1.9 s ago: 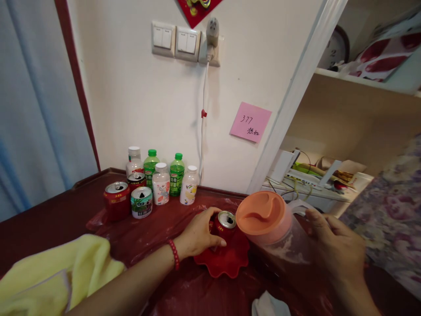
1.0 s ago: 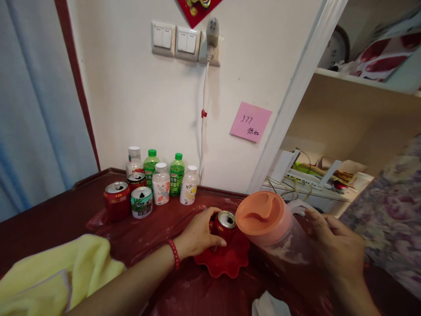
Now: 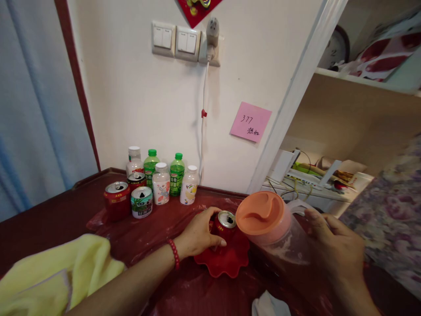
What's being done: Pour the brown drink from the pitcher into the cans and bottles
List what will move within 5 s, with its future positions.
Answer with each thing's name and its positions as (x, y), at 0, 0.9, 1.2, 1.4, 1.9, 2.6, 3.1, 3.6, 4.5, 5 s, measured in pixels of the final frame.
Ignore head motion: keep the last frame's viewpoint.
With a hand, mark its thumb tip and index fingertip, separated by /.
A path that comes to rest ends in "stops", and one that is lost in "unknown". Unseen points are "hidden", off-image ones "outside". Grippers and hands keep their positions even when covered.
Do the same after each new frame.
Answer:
clear pitcher with orange lid: (275, 240) (275, 239) (274, 239) (274, 239) (274, 238) (272, 239) (271, 238) (279, 228) (282, 229) (283, 227)
left hand: (224, 247)/(225, 215) (224, 247)/(224, 215) (224, 248)/(224, 216) (224, 248)/(224, 215) (224, 247)/(224, 215) (223, 247)/(224, 215) (223, 246)/(224, 215) (223, 241)/(224, 213) (231, 243)/(226, 212) (225, 227)/(219, 198)
right hand: (304, 209)/(309, 229) (305, 209)/(310, 231) (304, 209)/(309, 230) (304, 208)/(308, 229) (304, 208)/(307, 227) (302, 209)/(306, 228) (304, 209)/(305, 229) (323, 211)/(313, 233) (327, 220)/(307, 230) outside

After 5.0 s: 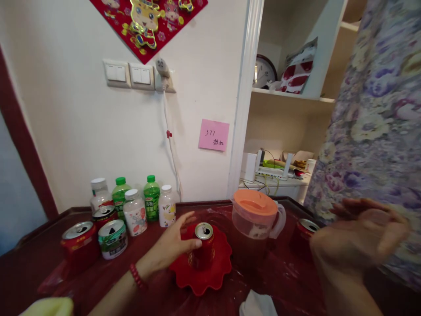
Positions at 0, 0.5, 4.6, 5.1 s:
green and white drink can: (113, 240) (113, 240) (113, 240) (104, 255)
left hand: (202, 241)/(197, 213) (147, 188)/(143, 184) outside unknown
right hand: (362, 209)/(356, 211) (204, 258)/(207, 214) (107, 264)/(111, 232) (98, 262)/(111, 234)

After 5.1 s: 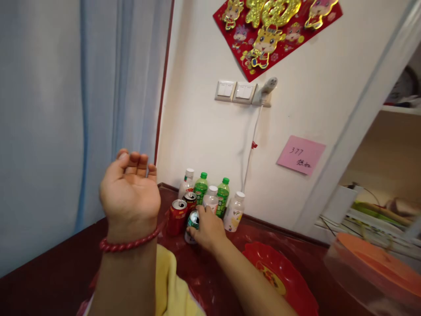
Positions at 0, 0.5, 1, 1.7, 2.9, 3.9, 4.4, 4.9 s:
clear pitcher with orange lid: (368, 277) (368, 277) (368, 277) (347, 278) (364, 284) (358, 290) (355, 293) (348, 291)
green and white drink can: (193, 226) (269, 252) (280, 270) (302, 275) (276, 267) (282, 262) stops
right hand: (189, 229)/(197, 211) (269, 255)/(266, 224) (282, 275)/(275, 237) outside/(410, 278) outside unknown

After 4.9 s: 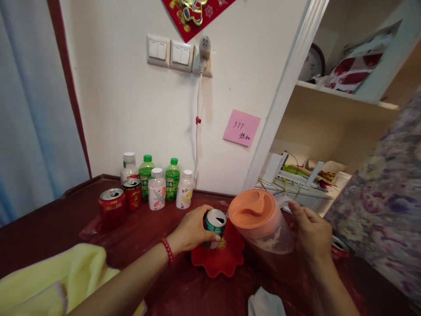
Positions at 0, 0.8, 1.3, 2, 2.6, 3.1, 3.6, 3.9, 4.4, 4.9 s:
right hand: (289, 201)/(292, 221) (282, 202)/(290, 223) stops

